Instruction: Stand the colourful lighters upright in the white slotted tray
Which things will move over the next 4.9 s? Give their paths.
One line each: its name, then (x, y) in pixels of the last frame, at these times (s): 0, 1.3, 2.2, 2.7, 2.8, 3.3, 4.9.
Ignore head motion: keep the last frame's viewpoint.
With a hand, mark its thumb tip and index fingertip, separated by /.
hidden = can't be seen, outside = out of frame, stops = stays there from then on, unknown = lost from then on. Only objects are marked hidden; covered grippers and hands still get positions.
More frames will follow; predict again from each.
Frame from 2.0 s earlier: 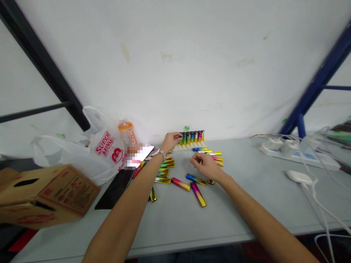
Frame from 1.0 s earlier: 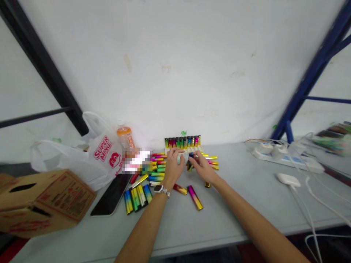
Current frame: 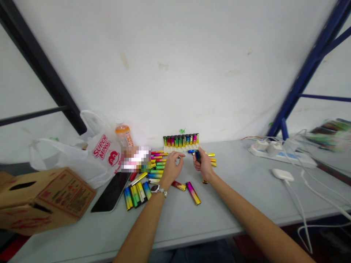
blue and gold lighter: (198, 158) (189, 140) stops
left hand: (181, 158)/(185, 157) (189, 138)/(192, 136) (187, 137)/(190, 137) (184, 142)/(190, 134) (183, 143)/(189, 135) (175, 158)/(177, 148) (192, 150)/(191, 148)
right hand: (198, 147)/(195, 160) (197, 149)/(197, 147) (201, 148)/(199, 148) (193, 156)/(193, 152) (193, 155)/(192, 151) (186, 154)/(185, 152) unknown

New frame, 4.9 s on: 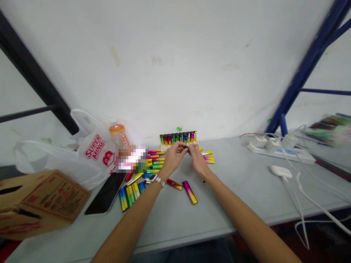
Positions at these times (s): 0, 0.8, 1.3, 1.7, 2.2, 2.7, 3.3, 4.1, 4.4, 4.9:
blue and gold lighter: (188, 148) (190, 138) (189, 138) (190, 138) hidden hidden hidden hidden hidden hidden
blue and gold lighter: (203, 179) (203, 179) (203, 179) (200, 174) (181, 158) (185, 161) (182, 163) (168, 141) stops
left hand: (189, 148)/(187, 146) (191, 136)/(194, 136) (186, 140)/(193, 133) (188, 146)/(191, 142) (172, 154)/(176, 152) (173, 155)/(177, 155) (183, 159)/(183, 157) (170, 140)/(172, 138) (170, 140)/(171, 138) (167, 140)/(172, 137)

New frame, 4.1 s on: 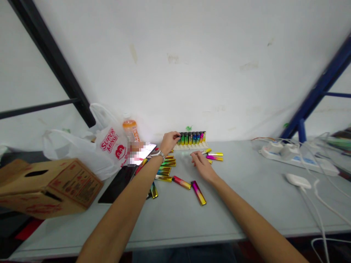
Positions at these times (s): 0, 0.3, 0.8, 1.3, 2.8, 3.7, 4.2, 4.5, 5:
magenta and gold lighter: (199, 193) (199, 193) (199, 193) (199, 193) (198, 162) (197, 163) (188, 139) stops
left hand: (179, 138)/(181, 136) (179, 138)/(181, 136) (176, 138)/(181, 135) (175, 142)/(181, 134) (186, 159)/(191, 160) (195, 159)/(196, 155) (189, 139)/(191, 136) (189, 139)/(192, 138) (185, 141)/(193, 136)
right hand: (192, 154)/(191, 158) (191, 155)/(190, 159) (191, 155)/(191, 159) (190, 182)/(197, 181) (194, 153)/(198, 164) (197, 151)/(194, 163) (211, 143)/(204, 151) (209, 143)/(202, 155) (205, 155)/(203, 155)

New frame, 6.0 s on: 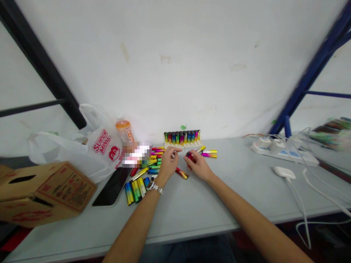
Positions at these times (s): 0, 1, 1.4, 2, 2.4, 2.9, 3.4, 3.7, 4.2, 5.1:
magenta and gold lighter: (191, 157) (192, 160) (188, 159) (178, 139) stops
red and gold lighter: (182, 173) (182, 173) (182, 173) (182, 173) (182, 173) (178, 170) (192, 155) (193, 159) (195, 159) (193, 152)
left hand: (176, 153)/(182, 151) (184, 157)/(188, 157) (188, 153)/(188, 152) (179, 138)/(182, 137) (175, 140)/(181, 135) (170, 144)/(177, 133) (180, 154)/(185, 151) (182, 154)/(187, 154) (182, 155)/(187, 155) (191, 150)/(192, 148)
right hand: (184, 158)/(186, 159) (188, 154)/(190, 162) (189, 151)/(187, 156) (189, 152)/(186, 154) (188, 153)/(185, 157) (177, 171)/(183, 169) (189, 157)/(192, 155) (189, 153)/(192, 162) (191, 152)/(193, 161) (194, 149)/(190, 153)

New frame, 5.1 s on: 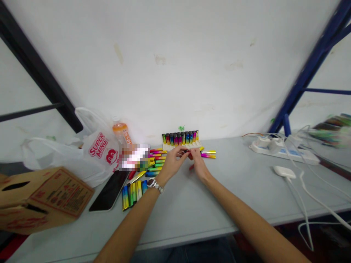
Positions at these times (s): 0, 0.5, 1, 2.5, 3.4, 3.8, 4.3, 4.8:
red and gold lighter: (189, 154) (185, 138) (184, 139) hidden hidden hidden hidden hidden
blue and gold lighter: (201, 149) (201, 149) (201, 149) (188, 159) (193, 159) (193, 160) (193, 158) (190, 137)
left hand: (189, 152)/(189, 150) (185, 139)/(188, 139) (184, 138)/(188, 137) (176, 153)/(181, 151) (181, 155)/(186, 154) (186, 155)/(189, 155) (192, 154)/(192, 152) (190, 137)/(194, 136)
right hand: (191, 151)/(188, 155) (199, 145)/(197, 149) (199, 149)/(196, 151) (186, 157)/(185, 157) (189, 154)/(194, 165) (190, 155)/(193, 164) (195, 149)/(190, 155) (204, 144)/(201, 149)

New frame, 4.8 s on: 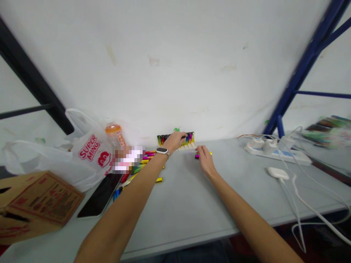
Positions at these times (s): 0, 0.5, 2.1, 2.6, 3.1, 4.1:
magenta and gold lighter: (199, 156) (199, 156) (184, 163) (183, 164) (183, 164) (190, 138)
left hand: (185, 139)/(189, 138) (185, 140)/(187, 139) (175, 161)/(181, 158) (176, 162)/(183, 159) (184, 160)/(187, 158) (189, 138)/(192, 139)

